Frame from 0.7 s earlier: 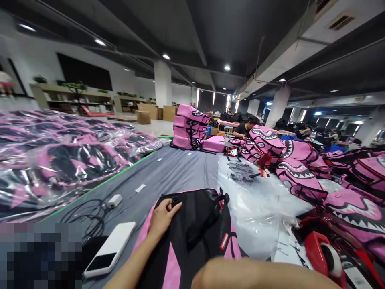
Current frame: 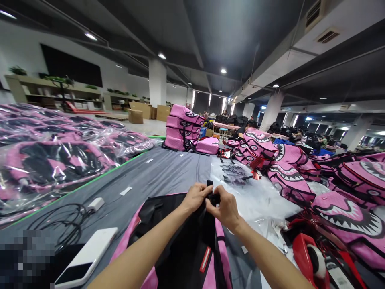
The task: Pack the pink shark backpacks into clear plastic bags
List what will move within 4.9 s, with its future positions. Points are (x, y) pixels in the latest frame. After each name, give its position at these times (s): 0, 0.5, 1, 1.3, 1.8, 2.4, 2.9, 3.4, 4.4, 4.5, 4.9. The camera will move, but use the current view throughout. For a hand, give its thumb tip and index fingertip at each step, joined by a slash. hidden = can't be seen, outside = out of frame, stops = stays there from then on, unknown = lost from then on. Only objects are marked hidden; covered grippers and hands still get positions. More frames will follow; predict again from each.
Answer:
pink and black shark backpack: (177, 249) outside (183, 280) (184, 265) (178, 244) (183, 251) (183, 269) (180, 258) (179, 245) (180, 246) (174, 253)
left hand: (216, 184)/(207, 197) (206, 182)/(202, 187) (182, 197)/(179, 202) (212, 247)/(200, 262) (165, 237)/(171, 247) (168, 208)/(165, 201) (176, 219)/(171, 215) (193, 222)/(182, 209) (188, 269)/(191, 269) (187, 263)/(191, 260) (178, 256)/(183, 236)
right hand: (208, 200)/(211, 197) (226, 237)/(232, 238) (231, 198)/(234, 197) (206, 168)/(208, 168) (187, 188)/(192, 188) (194, 207)/(194, 197) (193, 218)/(193, 209) (192, 207)/(192, 202) (175, 263)/(169, 260) outside outside

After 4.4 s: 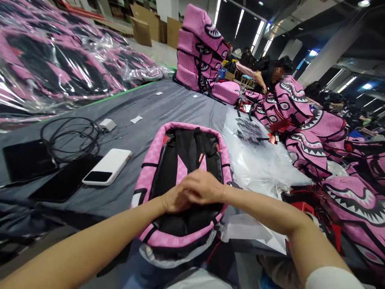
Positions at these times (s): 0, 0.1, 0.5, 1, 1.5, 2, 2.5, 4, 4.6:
pink and black shark backpack: (186, 181) (187, 182) (182, 184) (185, 195) (185, 183) hidden hidden (186, 212) (186, 212)
clear plastic bag: (259, 153) (259, 153) (259, 153) (259, 153) (259, 153) (259, 153) (260, 155) (195, 197) (203, 195)
left hand: (193, 198)/(196, 199) (193, 194)/(196, 193) (185, 188)/(191, 174) (191, 211)/(193, 195) (192, 179)/(193, 163) unknown
right hand: (183, 195)/(177, 190) (183, 219)/(179, 215) (184, 227)/(183, 222) (198, 176)/(192, 170) (221, 152)/(219, 150) (232, 149)/(234, 150) (256, 128)/(254, 132) (160, 212)/(173, 200) (181, 189)/(178, 183)

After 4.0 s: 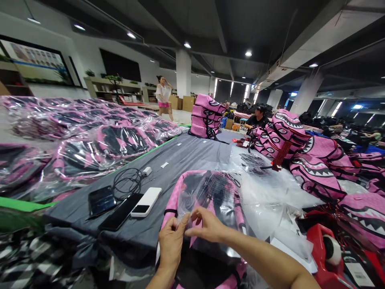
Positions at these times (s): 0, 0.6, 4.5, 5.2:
clear plastic bag: (211, 217) (217, 215) (193, 209) (193, 206)
small white translucent sleeve: hidden hidden (235, 238) (237, 267)
left hand: (187, 214)/(176, 232) (187, 203)/(188, 195) (145, 259)/(154, 266) (227, 244)/(227, 241)
right hand: (186, 227)/(194, 220) (200, 209)/(197, 204) (252, 220)/(256, 233) (253, 272)/(246, 266)

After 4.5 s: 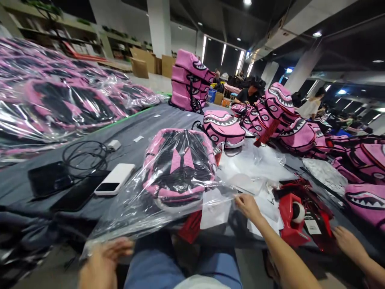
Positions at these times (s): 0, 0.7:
small white translucent sleeve: (215, 209) (216, 232)
left hand: (114, 235)/(128, 239) (207, 215)/(208, 212)
right hand: (234, 194)/(236, 204) (230, 236)/(224, 232)

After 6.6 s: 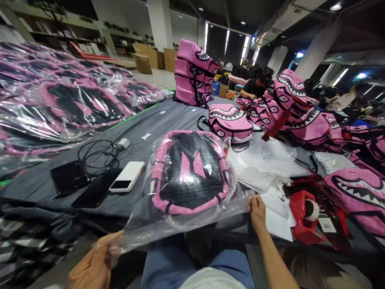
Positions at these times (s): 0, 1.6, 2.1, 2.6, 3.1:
right hand: (253, 196)/(250, 204) (279, 201)/(277, 203) (319, 226)/(314, 233) unknown

